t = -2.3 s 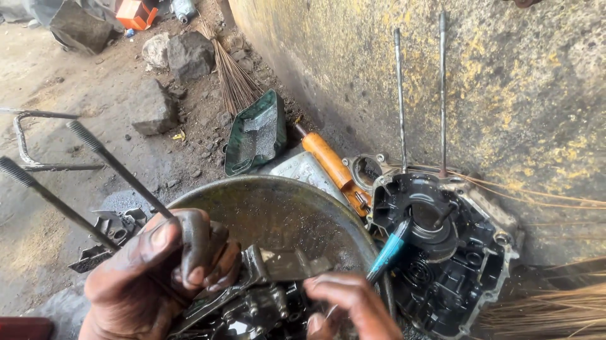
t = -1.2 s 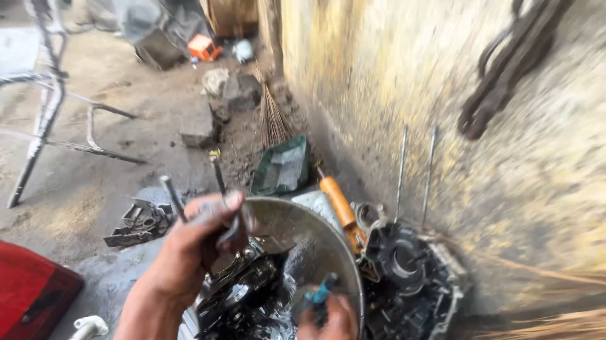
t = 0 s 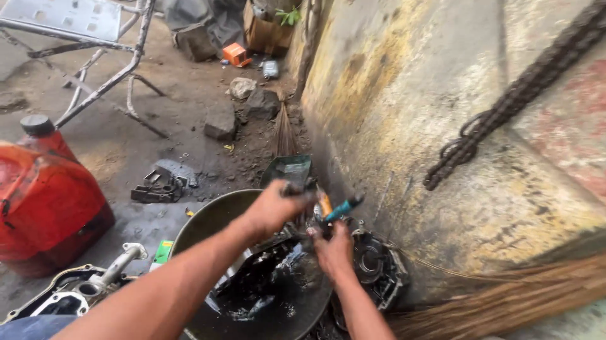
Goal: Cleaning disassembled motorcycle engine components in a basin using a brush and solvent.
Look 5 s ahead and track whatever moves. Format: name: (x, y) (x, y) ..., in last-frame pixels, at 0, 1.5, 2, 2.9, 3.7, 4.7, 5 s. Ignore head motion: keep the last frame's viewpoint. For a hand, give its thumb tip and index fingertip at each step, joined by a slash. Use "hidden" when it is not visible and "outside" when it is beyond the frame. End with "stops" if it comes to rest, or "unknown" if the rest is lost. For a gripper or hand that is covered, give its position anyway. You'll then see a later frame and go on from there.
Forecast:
dark crankcase half with two long studs: (258, 269) (259, 267) (265, 267) (272, 257) (245, 255) (201, 257) (200, 259)
teal-handled paintbrush: (333, 215) (314, 210) (312, 221) (307, 205) (291, 262) (266, 297) (260, 296)
left hand: (319, 200)/(311, 209) (276, 213)/(268, 221) (275, 211)/(270, 222) (281, 204)/(275, 213) (214, 123)/(214, 157) (122, 157)/(106, 179) (151, 171)/(138, 186)
right hand: (314, 230)/(324, 220) (302, 234)/(310, 219) (302, 244)/(312, 224) (298, 238)/(313, 211) (282, 269)/(288, 255) (273, 309)/(276, 294) (268, 300)/(274, 283)

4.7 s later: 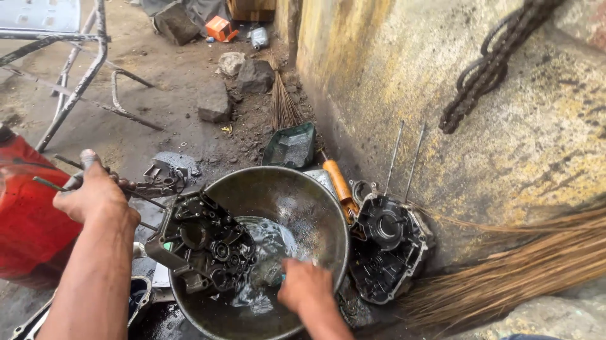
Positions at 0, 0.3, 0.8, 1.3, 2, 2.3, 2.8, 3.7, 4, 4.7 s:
dark crankcase half with two long studs: (204, 244) (203, 246) (197, 246) (206, 243) (219, 244) (212, 238) (216, 235) (207, 244) (214, 234) (215, 232)
teal-handled paintbrush: (277, 275) (271, 275) (278, 279) (281, 277) (280, 285) (274, 268) (253, 257) (242, 263) (265, 268) (245, 264)
left hand: (90, 151)/(81, 178) (128, 161)/(120, 181) (122, 184)/(121, 203) (182, 190)/(167, 191) (216, 195)/(202, 177) (188, 186)/(164, 195) (199, 178)/(182, 184) (194, 180)/(178, 185) (190, 186)/(176, 191) (192, 179)/(180, 182)
right hand: (287, 286)/(289, 271) (279, 279)/(284, 260) (287, 297)/(284, 288) (286, 289)/(286, 287) (295, 300)/(288, 287) (278, 290)/(279, 270) (258, 286)/(262, 270) (260, 281)/(247, 268) (274, 292)/(270, 279) (262, 278)/(262, 272)

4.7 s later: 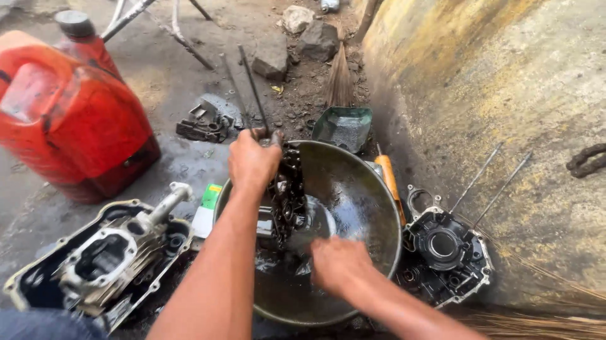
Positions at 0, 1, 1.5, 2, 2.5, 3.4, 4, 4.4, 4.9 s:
dark crankcase half with two long studs: (282, 200) (269, 210) (298, 197) (279, 207) (279, 204) (286, 203) (291, 199) (292, 208) (274, 204)
teal-handled paintbrush: (307, 245) (310, 252) (315, 251) (290, 249) (311, 232) (307, 225) (335, 241) (308, 261) (320, 258)
left hand: (278, 138)/(260, 136) (264, 149)/(243, 148) (312, 165)/(289, 139) (294, 171)/(276, 150) (285, 173)/(266, 154) (306, 168)/(281, 141) (300, 164)/(272, 140) (312, 168)/(287, 141) (280, 155)/(270, 151)
right hand: (325, 266)/(321, 258) (336, 279)/(326, 246) (322, 256)/(328, 251) (313, 268)/(314, 262) (322, 249)/(319, 253) (325, 238)/(323, 238) (356, 263)/(343, 249) (327, 276)/(322, 268) (339, 279)/(332, 262)

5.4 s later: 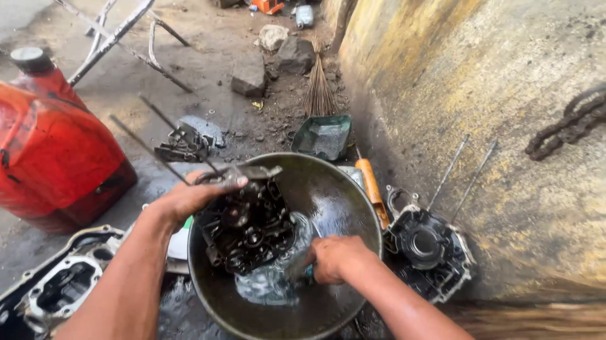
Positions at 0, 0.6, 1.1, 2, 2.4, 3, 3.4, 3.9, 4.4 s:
dark crankcase half with two long studs: (248, 222) (242, 243) (252, 236) (255, 237) (255, 233) (254, 232) (257, 236) (265, 233) (265, 239)
teal-handled paintbrush: (305, 266) (310, 261) (337, 249) stops
left hand: (244, 184)/(242, 176) (244, 185)/(234, 190) (254, 186)/(240, 187) (263, 200)/(250, 174) (266, 198)/(250, 172) (262, 194)/(241, 173) (271, 201)/(253, 181) (275, 195)/(258, 176) (283, 191)/(269, 174)
right hand: (324, 278)/(313, 261) (331, 282)/(322, 265) (313, 298)/(301, 279) (311, 290)/(299, 290) (310, 284)/(306, 280) (300, 282)/(297, 281) (290, 281)/(287, 281) (307, 284)/(299, 290) (319, 286)/(320, 291)

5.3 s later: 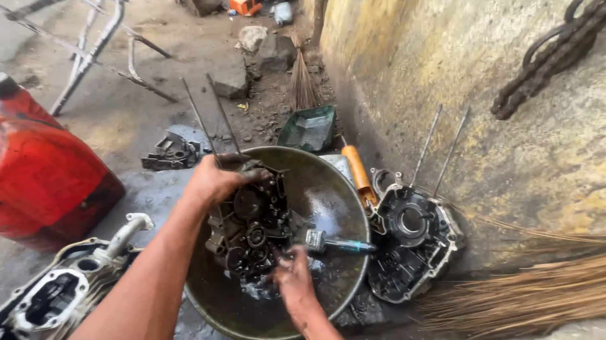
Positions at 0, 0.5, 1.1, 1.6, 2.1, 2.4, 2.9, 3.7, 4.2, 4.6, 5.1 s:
dark crankcase half with two long studs: (249, 222) (248, 232) (248, 227) (246, 228) (249, 230) (247, 231) (244, 230) (243, 231) (239, 235) stops
left hand: (264, 180)/(254, 168) (272, 185)/(263, 168) (270, 181)/(252, 165) (267, 181)/(254, 167) (268, 182)/(253, 169) (268, 183)/(250, 168) (259, 180)/(239, 172) (263, 182)/(245, 164) (258, 184)/(239, 169) (254, 187)/(236, 174) (252, 185)/(234, 172)
right hand: (277, 276)/(294, 247) (275, 275)/(281, 254) (266, 288)/(285, 244) (276, 286)/(291, 247) (273, 287)/(285, 250) (270, 284)/(283, 246) (297, 271)/(299, 257) (277, 295)/(286, 255) (275, 283)/(284, 246) (266, 290)/(284, 249) (274, 277)/(293, 252)

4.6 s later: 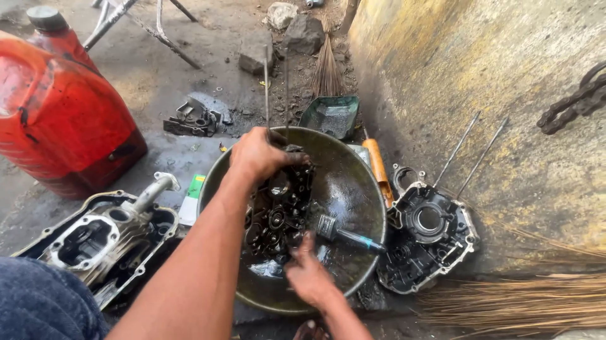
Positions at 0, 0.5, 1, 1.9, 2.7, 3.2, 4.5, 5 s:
teal-handled paintbrush: (339, 231) (339, 231) (339, 231) (339, 231) (339, 231) (339, 231) (303, 242) (309, 242)
left hand: (303, 164)/(283, 148) (301, 161)/(279, 145) (304, 163)/(287, 149) (304, 160)/(281, 146) (303, 160)/(276, 146) (300, 159)/(276, 148) (315, 176)/(294, 145) (308, 170)/(281, 141)
right hand: (291, 266)/(311, 229) (302, 255)/(320, 233) (311, 244)/(303, 242) (325, 247)/(325, 241) (284, 265)/(306, 239) (300, 251)/(325, 229) (296, 265)/(309, 246) (312, 262)/(314, 243)

